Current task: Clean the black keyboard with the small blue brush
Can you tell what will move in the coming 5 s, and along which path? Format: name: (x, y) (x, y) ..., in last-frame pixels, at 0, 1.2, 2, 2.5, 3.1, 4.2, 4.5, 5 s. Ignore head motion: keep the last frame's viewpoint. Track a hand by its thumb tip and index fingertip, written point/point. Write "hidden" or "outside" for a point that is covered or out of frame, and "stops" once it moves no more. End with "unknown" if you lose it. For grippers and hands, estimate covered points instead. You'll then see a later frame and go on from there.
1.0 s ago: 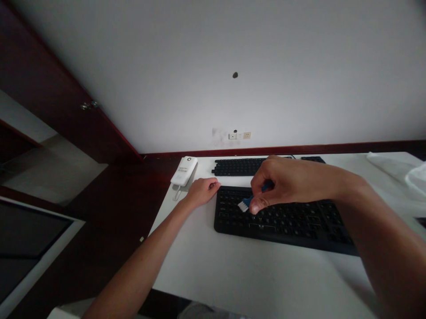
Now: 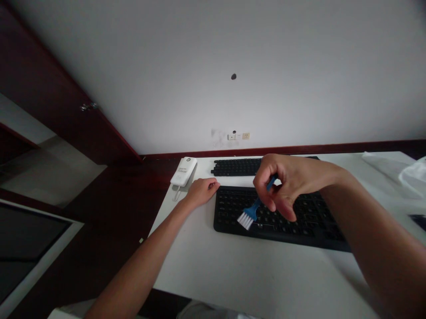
small blue brush: (256, 206) (233, 191) (235, 189) (238, 189) (238, 190) (230, 185) (231, 181) (235, 180)
left hand: (219, 184)/(216, 191) (220, 184)/(219, 187) (220, 184)/(219, 188) (220, 184)/(219, 188) (220, 184)/(220, 188) (232, 190)/(227, 195) (235, 188)/(231, 190) (241, 187)/(236, 189)
right hand: (275, 224)/(275, 213) (243, 184)/(237, 189) (242, 183)/(239, 187) (244, 182)/(240, 186) (243, 182)/(240, 187) (232, 190)/(231, 185) (192, 285)/(195, 285) unknown

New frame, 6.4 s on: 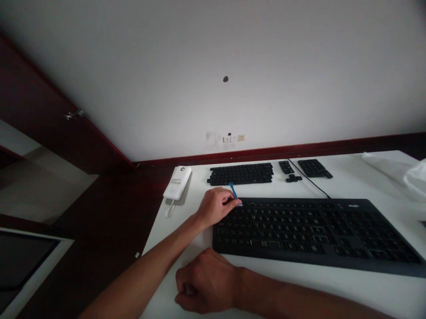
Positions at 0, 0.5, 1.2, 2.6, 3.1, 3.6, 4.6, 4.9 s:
left hand: (242, 201)/(233, 206) (241, 201)/(235, 203) (241, 199)/(234, 203) (245, 201)/(240, 203) (243, 201)/(233, 205) (237, 197)/(236, 194) (239, 196)/(230, 206) (243, 202)/(234, 212)

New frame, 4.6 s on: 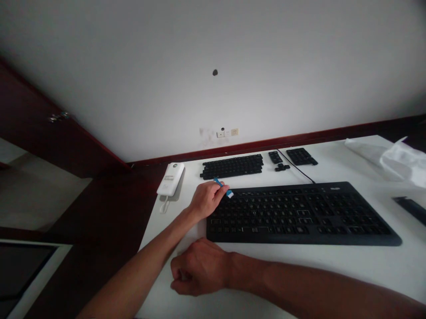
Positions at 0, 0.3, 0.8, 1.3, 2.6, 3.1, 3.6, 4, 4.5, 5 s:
small blue brush: (223, 187) (229, 193) (231, 196) (212, 180) (244, 192) (251, 185) stops
left hand: (229, 187)/(223, 198) (233, 192)/(226, 203) (238, 199)/(227, 210) (218, 179)/(213, 192) (212, 177)/(205, 190) (222, 183)/(219, 189) (223, 183)/(220, 193) (224, 182)/(219, 194) (224, 182)/(221, 193) (221, 180)/(220, 194)
right hand: (175, 289)/(179, 281) (176, 289)/(181, 282) (175, 289)/(181, 282) (169, 296)/(178, 283) (252, 183)/(247, 189) (258, 178)/(253, 183) stops

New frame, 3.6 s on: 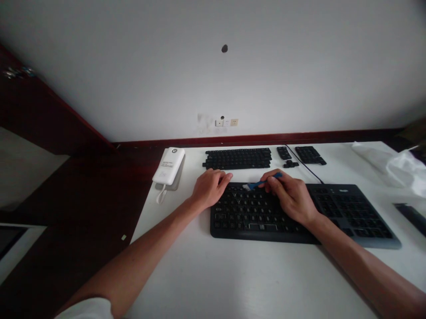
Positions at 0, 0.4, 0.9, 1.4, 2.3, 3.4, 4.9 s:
left hand: (232, 175)/(225, 186) (232, 174)/(224, 186) (233, 175)/(226, 185) (230, 172)/(226, 187) (205, 161)/(207, 178) (200, 158)/(206, 169) (210, 160)/(214, 168)
right hand: (269, 179)/(262, 182) (272, 176)/(264, 180) (271, 175)/(263, 178) (274, 177)/(265, 180) (266, 181)/(259, 186) (276, 172)/(269, 178) (272, 175)/(266, 182)

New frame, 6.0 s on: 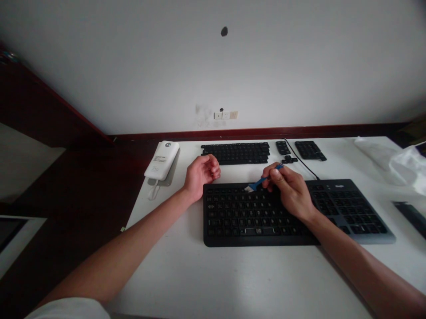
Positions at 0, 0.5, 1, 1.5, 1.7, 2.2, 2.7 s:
left hand: (210, 157)/(212, 166) (211, 157)/(213, 166) (211, 157)/(213, 167) (212, 157)/(213, 167) (211, 158)/(213, 167) (212, 157)/(213, 167) (227, 171)/(220, 181)
right hand: (272, 169)/(264, 177) (273, 167)/(265, 176) (272, 167)/(266, 176) (273, 167)/(266, 177) (272, 168)/(265, 177) (269, 168)/(264, 178) (259, 177)/(256, 186)

